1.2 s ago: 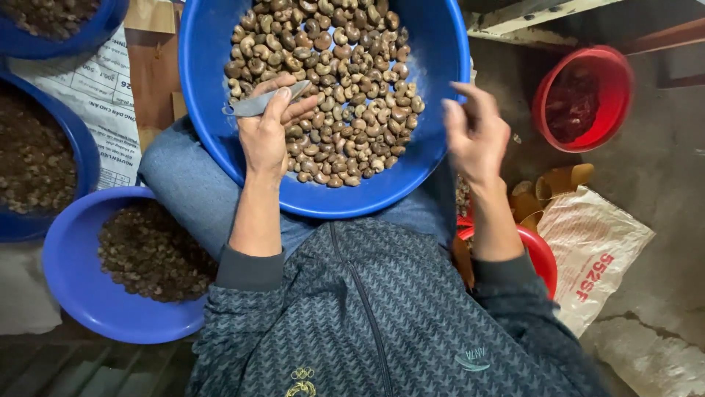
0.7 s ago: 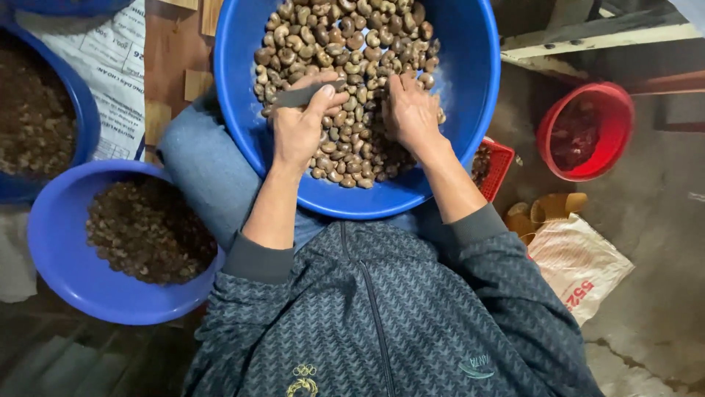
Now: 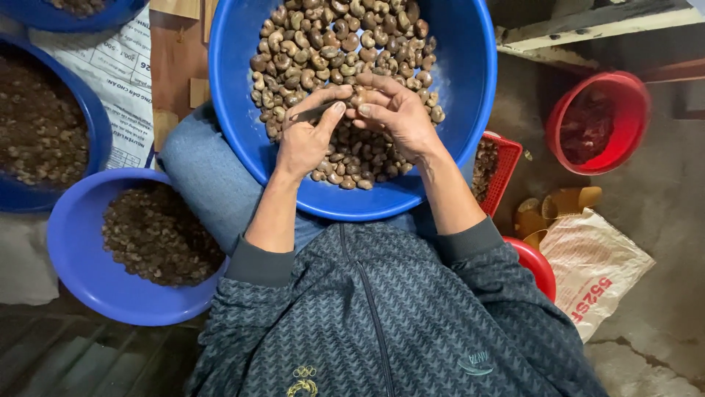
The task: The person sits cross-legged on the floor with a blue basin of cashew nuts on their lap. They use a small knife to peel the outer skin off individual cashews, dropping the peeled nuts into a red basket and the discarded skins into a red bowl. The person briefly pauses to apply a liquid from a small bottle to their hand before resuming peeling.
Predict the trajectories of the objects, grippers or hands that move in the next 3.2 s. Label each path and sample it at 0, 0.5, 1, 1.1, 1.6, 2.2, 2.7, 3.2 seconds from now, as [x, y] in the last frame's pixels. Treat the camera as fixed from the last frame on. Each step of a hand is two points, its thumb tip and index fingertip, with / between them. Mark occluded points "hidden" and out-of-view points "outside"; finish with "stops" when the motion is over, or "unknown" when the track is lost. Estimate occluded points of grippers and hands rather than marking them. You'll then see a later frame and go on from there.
small gray peeling knife: [317, 111] [316, 114] [315, 114] [312, 115] [310, 111] [313, 114] [312, 114] [298, 103]
brown cashew nut: [358, 98] [357, 98] [355, 98] [356, 99] [357, 99] [355, 100] [355, 96] [499, 113]
left hand: [341, 109]/[348, 96] [345, 107]/[353, 99] [349, 108]/[355, 101] [347, 107]/[354, 101] [339, 108]/[344, 94] [346, 106]/[351, 97] [342, 104]/[347, 96] [321, 95]/[322, 81]
right hand: [364, 107]/[360, 78] [358, 110]/[358, 84] [354, 111]/[361, 84] [355, 111]/[365, 86] [353, 113]/[367, 88] [356, 107]/[355, 86] [363, 105]/[360, 83] [485, 123]/[496, 103]

